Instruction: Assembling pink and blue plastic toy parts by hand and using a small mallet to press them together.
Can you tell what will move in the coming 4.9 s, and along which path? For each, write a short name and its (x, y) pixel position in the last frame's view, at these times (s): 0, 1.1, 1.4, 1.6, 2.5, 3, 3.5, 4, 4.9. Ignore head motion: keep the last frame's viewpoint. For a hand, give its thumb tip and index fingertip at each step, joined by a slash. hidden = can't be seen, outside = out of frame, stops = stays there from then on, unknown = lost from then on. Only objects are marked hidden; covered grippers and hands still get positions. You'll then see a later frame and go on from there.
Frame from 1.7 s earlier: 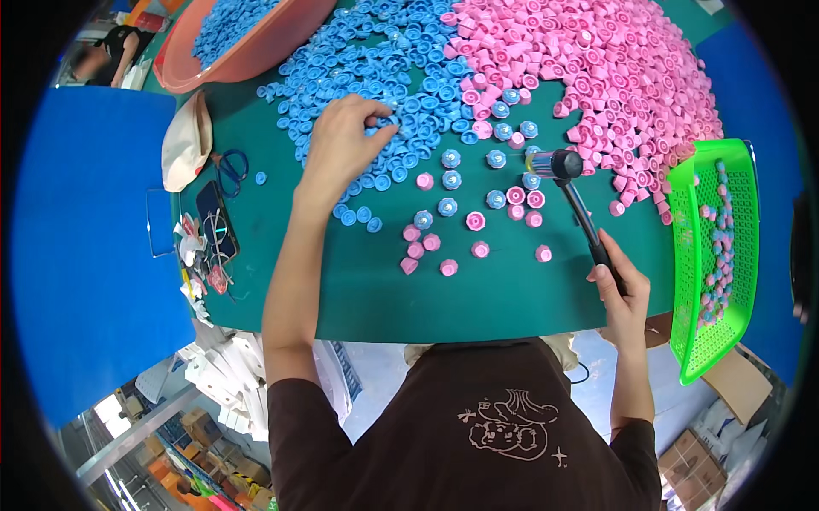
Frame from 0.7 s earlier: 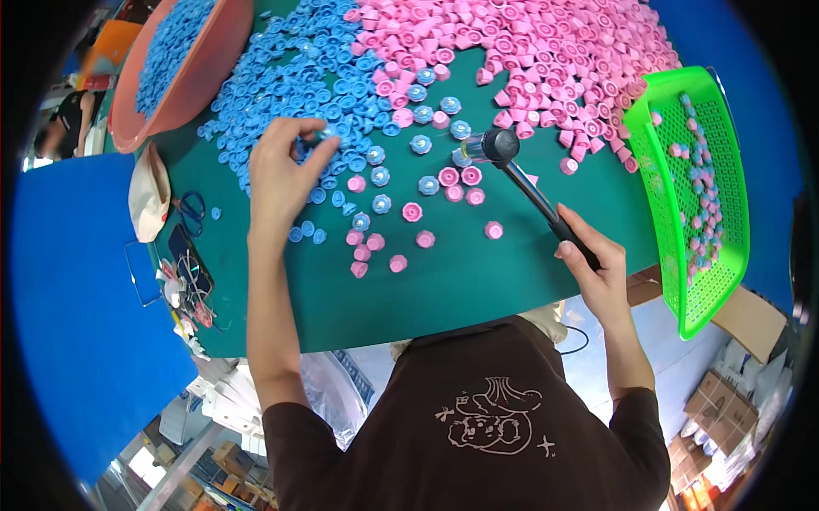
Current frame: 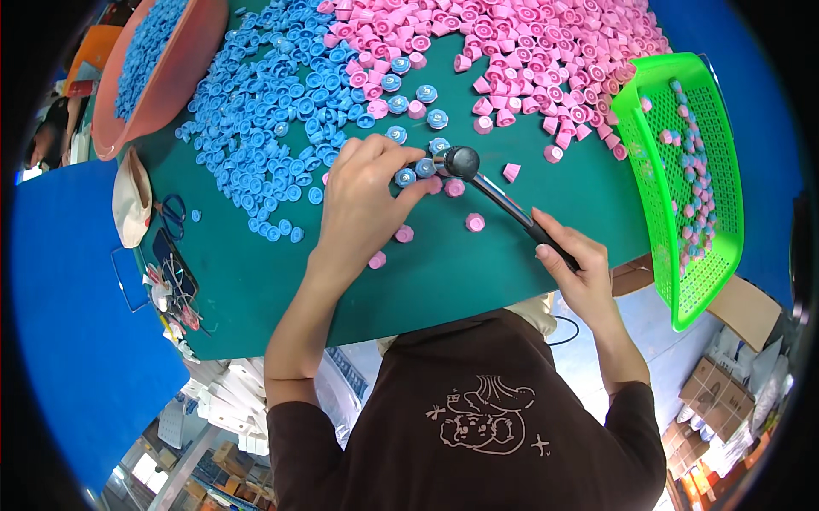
small mallet with black handle: (493, 194) (492, 166) (498, 168) (504, 170) (536, 171) (518, 168) (497, 182) (438, 231) (462, 175)
blue plastic cap: hidden hidden hidden hidden hidden (294, 128) (388, 203) stops
left hand: (423, 185)/(417, 159) (307, 141)/(300, 130) (294, 132)/(285, 128) (299, 132)/(291, 118) (298, 138)/(293, 133) (299, 138)/(289, 125) (390, 215)/(381, 198) (378, 220)/(365, 196) (289, 123)/(274, 123)
right hand: (538, 251)/(537, 212) (544, 231)/(545, 191) (543, 233)/(544, 194) (545, 233)/(546, 194) (558, 235)/(558, 197) (554, 232)/(556, 191) (546, 241)/(547, 202) (521, 268)/(517, 228) (537, 233)/(534, 192)

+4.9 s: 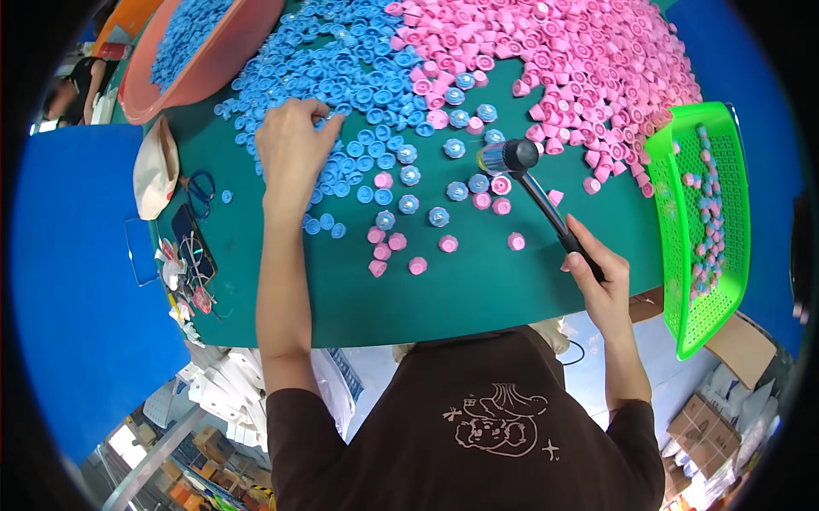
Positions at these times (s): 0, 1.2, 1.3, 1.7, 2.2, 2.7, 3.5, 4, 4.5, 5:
small mallet with black handle: (540, 198) (576, 222) (568, 221) (564, 221) (577, 225) (615, 251) stops
handful of assembled pink and blue toys: hidden hidden hidden hidden hidden hidden (466, 100) (708, 184) hidden hidden
handful of assembled pink and blue toys: hidden hidden hidden hidden hidden hidden (451, 129) (491, 106) hidden hidden
left hand: (337, 119)/(320, 117) (484, 195)/(494, 176) (482, 195)/(492, 176) (483, 195)/(493, 175) (372, 197)/(367, 178) (386, 228)/(373, 212) (463, 153)/(460, 125) (519, 120)/(501, 104) (681, 150)/(673, 121) (446, 215)/(439, 173)
right hand: (568, 256)/(569, 218) (582, 275)/(584, 240) (579, 276)/(581, 241) (579, 273)/(582, 238) (591, 277)/(597, 243) (623, 264)/(633, 238) (469, 118)/(460, 92) (705, 193)/(711, 175) (596, 234)/(596, 214) (448, 193)/(457, 159)

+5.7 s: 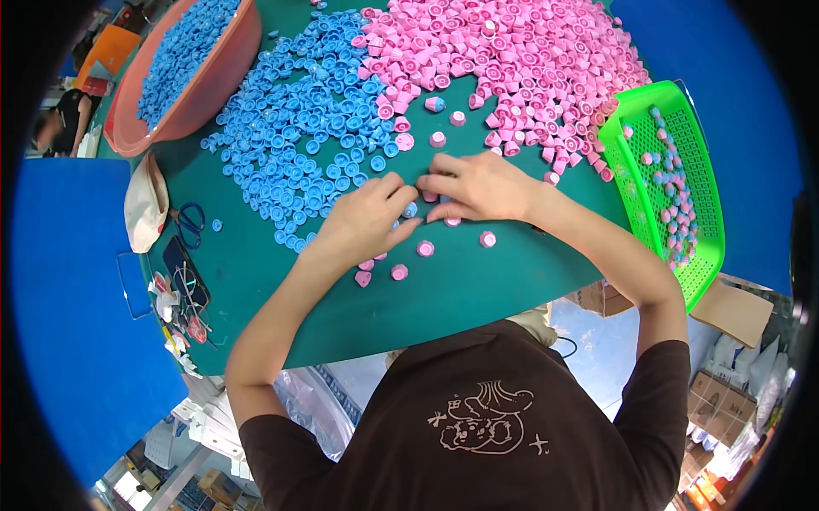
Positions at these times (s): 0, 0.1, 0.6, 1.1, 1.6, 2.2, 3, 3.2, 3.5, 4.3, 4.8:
handful of assembled pink and blue toys: (407, 211) (406, 210) (340, 106) hidden hidden hidden hidden hidden hidden hidden hidden
left hand: (413, 225)/(409, 202) (409, 225)/(405, 202) (329, 71)/(364, 73) (687, 127)/(682, 141) (375, 165)/(371, 156) (376, 242)/(370, 227) (656, 190)/(663, 165) (554, 101)/(549, 82) (474, 42)/(458, 17) (433, 202)/(413, 140) (433, 272)/(410, 201)
right hand: (435, 209)/(428, 185) (435, 213)/(427, 189) (427, 201)/(426, 178) (689, 199)/(693, 185) (514, 220)/(505, 202) (437, 125)/(431, 110) (665, 196)/(670, 178) (585, 130)/(593, 103) (507, 28)/(525, 12) (464, 171)/(460, 114) (453, 202)/(449, 134)

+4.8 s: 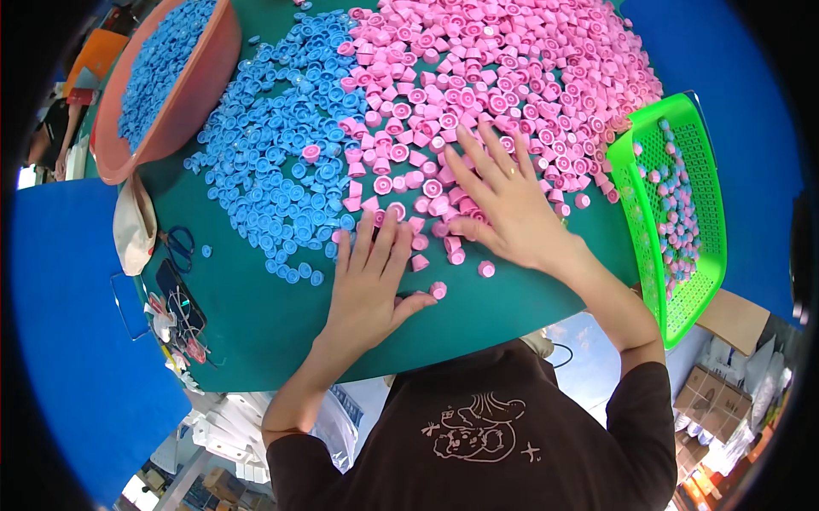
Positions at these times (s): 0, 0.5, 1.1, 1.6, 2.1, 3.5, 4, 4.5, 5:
left hand: (431, 299)/(407, 227) (418, 298)/(391, 245) (397, 282)/(382, 236) (399, 269)/(379, 223) (406, 272)/(389, 229) (414, 160)/(412, 147) (421, 186)/(417, 176) (450, 210)/(447, 206) (462, 236)/(459, 227)
right hand: (453, 228)/(450, 155) (450, 249)/(439, 186) (443, 308)/(426, 269) (425, 309)/(407, 274) (437, 248)/(433, 198) (458, 154)/(468, 146) (455, 189)/(458, 175) (479, 204)/(480, 194) (469, 202)/(473, 194)

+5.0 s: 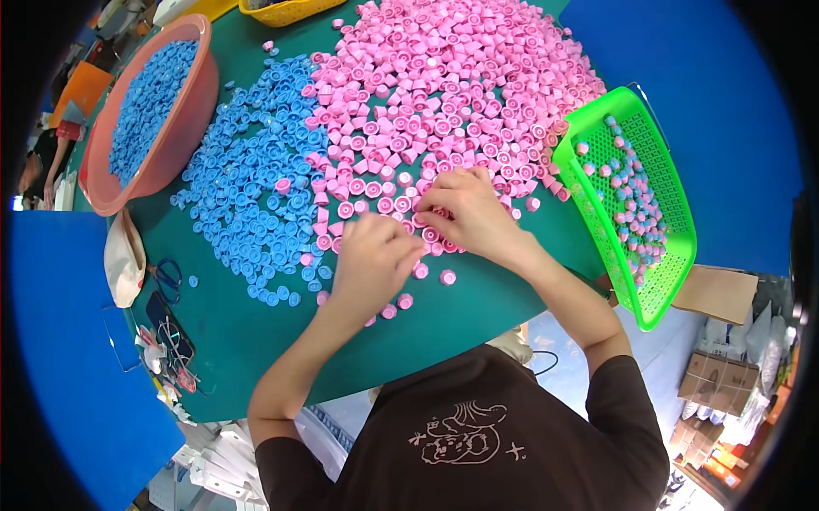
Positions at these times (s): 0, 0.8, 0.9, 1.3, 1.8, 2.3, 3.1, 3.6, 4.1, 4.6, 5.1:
small mallet with black handle: (539, 261) (539, 261) (539, 261) (539, 261) (539, 261) (537, 252) (597, 228) (521, 227) (477, 232) (433, 266) (383, 268)
blue plastic cap: hidden hidden hidden hidden hidden (363, 282) (363, 282) (372, 296) (337, 269) stops
left hand: (419, 250)/(416, 242) (323, 265)/(321, 256) (311, 274)/(308, 265) (345, 292)/(340, 273) (344, 275)/(336, 268) (324, 257)/(318, 255) (358, 293)/(354, 286) (376, 308)/(368, 299) (351, 280)/(338, 269) (351, 273)/(337, 259) (269, 296)/(256, 287)
right hand: (423, 219)/(426, 212) (451, 264)/(437, 245) (450, 266)/(436, 248) (397, 274)/(380, 247) (439, 267)/(429, 251) (547, 268)/(548, 248) (569, 264)/(562, 245) (514, 270)/(510, 250) (498, 279)/(490, 247) (469, 298)/(460, 265) (450, 293)/(416, 266)

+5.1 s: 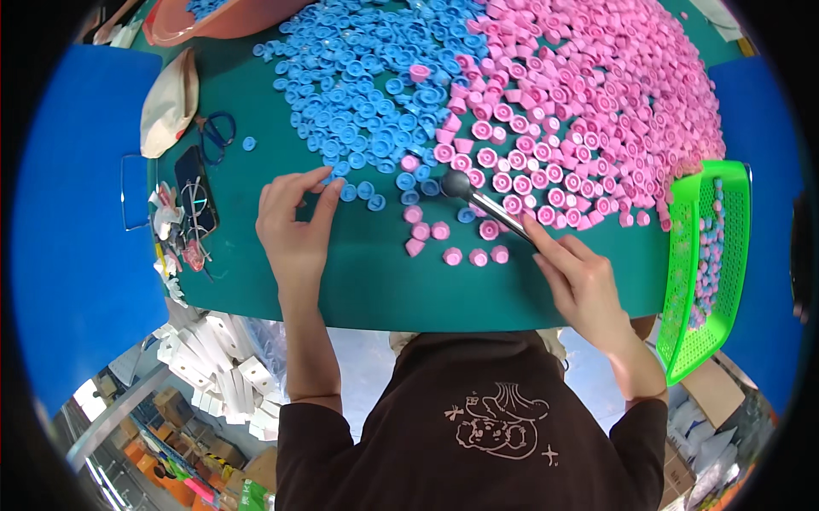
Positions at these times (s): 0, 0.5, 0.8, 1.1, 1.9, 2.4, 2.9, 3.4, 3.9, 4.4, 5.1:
small mallet with black handle: (493, 210) (604, 182) (614, 177) (599, 177) (587, 167) (593, 184) (552, 207) (531, 195) (506, 166) (552, 173) (545, 211)
blue plastic cap: hidden hidden hidden hidden hidden (312, 126) (447, 151) (446, 153) (445, 154) (445, 154) hidden
blue plastic cap: hidden hidden hidden hidden hidden hidden hidden hidden hidden (305, 146) (471, 181)
left hand: (342, 188)/(332, 173) (378, 160)/(366, 137) (356, 63)/(323, 35) (382, 78)/(369, 62) (310, 191)/(306, 174) (313, 138)/(308, 120) (440, 163)/(445, 139) (436, 168)/(441, 143) (300, 145)/(295, 135) (314, 152)/(303, 139) (470, 200)/(472, 174)
right hand: (549, 267)/(535, 224) (584, 255)/(591, 215) (596, 250)/(605, 208) (588, 248)/(597, 208) (580, 245)/(585, 210) (588, 259)/(595, 225) (569, 273)/(576, 238) (561, 261)/(565, 221) (562, 235)/(558, 189) (579, 244)/(585, 201) (573, 276)/(578, 237)

